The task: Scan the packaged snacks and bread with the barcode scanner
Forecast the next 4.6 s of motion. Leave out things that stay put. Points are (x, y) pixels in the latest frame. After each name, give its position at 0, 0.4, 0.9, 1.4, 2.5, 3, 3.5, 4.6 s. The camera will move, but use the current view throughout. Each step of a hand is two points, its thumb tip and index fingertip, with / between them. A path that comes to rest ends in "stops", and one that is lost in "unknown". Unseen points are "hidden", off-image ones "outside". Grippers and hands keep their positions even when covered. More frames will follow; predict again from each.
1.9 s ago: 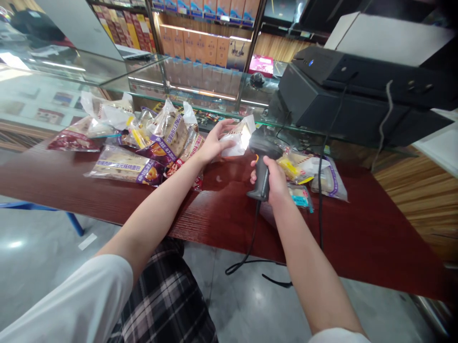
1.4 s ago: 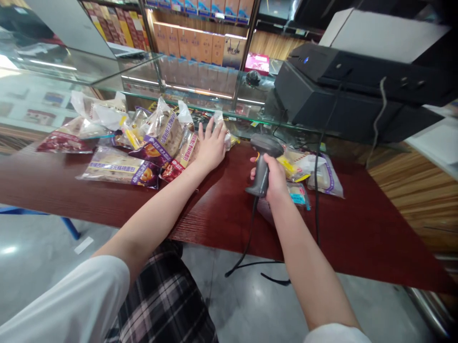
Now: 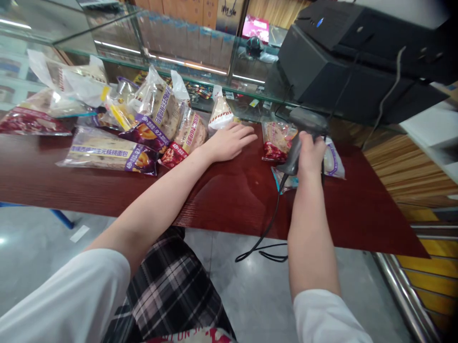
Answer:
gray barcode scanner: (299, 140) (292, 139) (288, 141) (292, 142) (291, 142) (289, 140) (283, 152) (280, 151)
red and clear bread bag: (277, 141) (277, 141) (277, 141) (277, 141) (254, 139) (246, 123) (241, 127) (241, 124)
left hand: (242, 145)/(256, 137) (248, 157)/(268, 149) (255, 168)/(269, 158) (256, 167)/(265, 164) (251, 162)/(253, 141) (229, 102)/(234, 105) (226, 105)/(229, 114) (228, 105)/(232, 118)
right hand: (301, 133)/(298, 134) (297, 128)/(289, 133) (293, 127)/(286, 133) (295, 128)/(291, 135) (294, 128)/(289, 134) (292, 128)/(284, 134) (279, 138)/(273, 143) (276, 136)/(275, 145)

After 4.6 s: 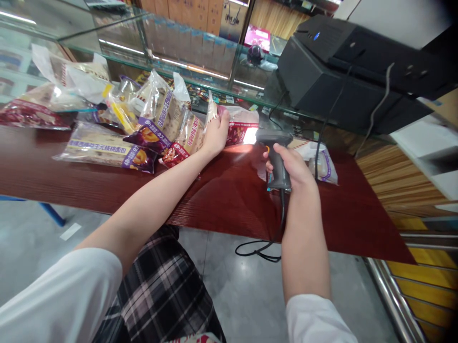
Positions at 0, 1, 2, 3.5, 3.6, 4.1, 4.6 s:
gray barcode scanner: (276, 154) (296, 150) (295, 147) (276, 152) (275, 152) (277, 150) (279, 151)
red and clear bread bag: (239, 127) (216, 99) (201, 101) stops
small yellow snack packet: hidden (282, 155) (252, 155) (240, 127) (240, 127) (241, 127) (243, 132)
left hand: (228, 108)/(231, 121) (225, 119)/(233, 106) (241, 164)/(244, 150) (235, 115)/(235, 123) (236, 114)/(235, 124) (237, 116)/(236, 123) (242, 129)/(237, 124)
right hand: (272, 140)/(271, 149) (296, 137)/(294, 140) (299, 133)/(290, 139) (272, 141)/(271, 146) (273, 140)/(271, 145) (275, 139)/(273, 144) (278, 138)/(277, 145)

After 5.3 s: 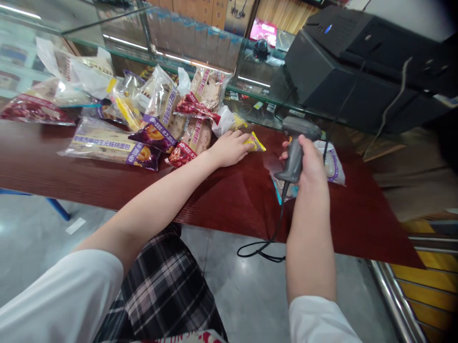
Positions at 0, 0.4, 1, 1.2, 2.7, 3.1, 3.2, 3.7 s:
gray barcode scanner: (297, 145) (297, 144) (314, 142) (318, 142) (304, 144) stops
small yellow snack packet: (249, 139) (240, 135) stops
small teal and clear snack packet: (282, 189) (282, 189) (282, 189) (282, 189) (283, 188) (275, 169) (274, 170) (265, 160)
left hand: (247, 153)/(253, 147) (254, 164)/(256, 151) (257, 170)/(265, 155) (263, 182)/(275, 170) (269, 178)/(264, 177) (260, 154)/(260, 151) (268, 165)/(271, 150) (259, 168)/(264, 149)
right hand: (300, 134)/(292, 140) (300, 135)/(291, 140) (320, 132)/(305, 136) (326, 132)/(309, 136) (308, 133)/(298, 139) unknown

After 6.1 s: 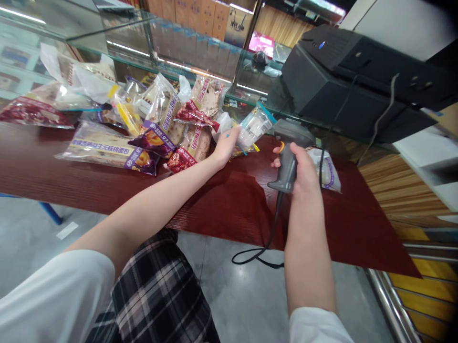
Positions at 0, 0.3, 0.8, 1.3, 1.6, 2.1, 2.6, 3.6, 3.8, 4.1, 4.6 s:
gray barcode scanner: (289, 152) (296, 150) (295, 151) (299, 153) (324, 154) (323, 160) (322, 164) (315, 162) (312, 151) (268, 150) (266, 152)
small teal and clear snack packet: (253, 126) (254, 122) (252, 141) (245, 134) stops
white wrapped sandwich pack: hidden hidden hidden hidden (304, 151) (304, 151) (304, 151) (273, 139) (246, 109) (241, 116) (244, 117)
left hand: (239, 125)/(244, 135) (242, 124)/(244, 129) (253, 163)/(260, 148) (247, 156)/(252, 137) (246, 156)/(252, 138) (248, 156)/(253, 138) (250, 158)/(254, 138) (254, 143)/(248, 152) (234, 117)/(234, 114) (229, 116)/(231, 124) (237, 123)/(233, 122)
right hand: (291, 142)/(282, 148) (297, 141)/(288, 146) (295, 141)/(288, 145) (291, 149)/(297, 146) (320, 151)/(322, 151) unknown

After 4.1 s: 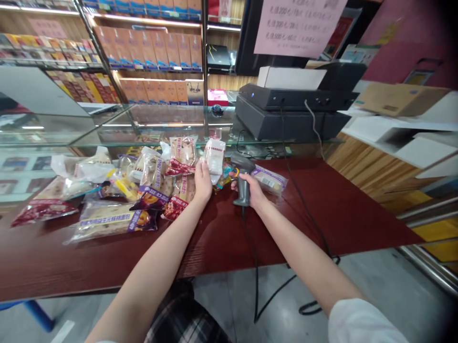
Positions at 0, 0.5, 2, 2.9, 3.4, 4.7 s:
gray barcode scanner: (243, 177) (241, 179) (281, 172) (282, 204) (275, 207) (145, 177)
left hand: (204, 162)/(209, 165) (212, 165)/(210, 163) (242, 197)/(245, 180) (239, 196)/(238, 190) (240, 193)/(240, 191) (137, 167)/(159, 171)
right hand: (239, 175)/(235, 174) (237, 177)/(234, 177) (277, 165)/(278, 165) (272, 195)/(276, 196) (269, 203)/(272, 198) (195, 187)/(193, 180)

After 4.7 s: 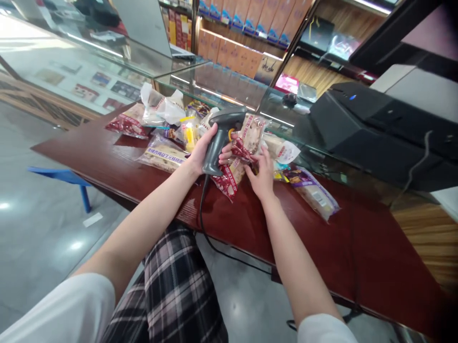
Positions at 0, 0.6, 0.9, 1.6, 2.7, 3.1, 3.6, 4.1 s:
gray barcode scanner: (218, 135) (217, 137) (221, 140) (225, 144) stops
red and clear bread bag: (248, 139) (274, 140) (265, 140) (263, 145) (256, 146) stops
left hand: (216, 122)/(234, 136) (212, 124)/(231, 137) (216, 126)/(235, 141) (223, 128)/(236, 147) (227, 132)/(235, 150) stops
right hand: (248, 166)/(249, 158) (291, 157)/(288, 160) (284, 155)/(277, 156) (263, 163)/(268, 153) (255, 164)/(260, 152) (253, 165)/(259, 152) (252, 166)/(257, 157) (251, 167)/(255, 158)

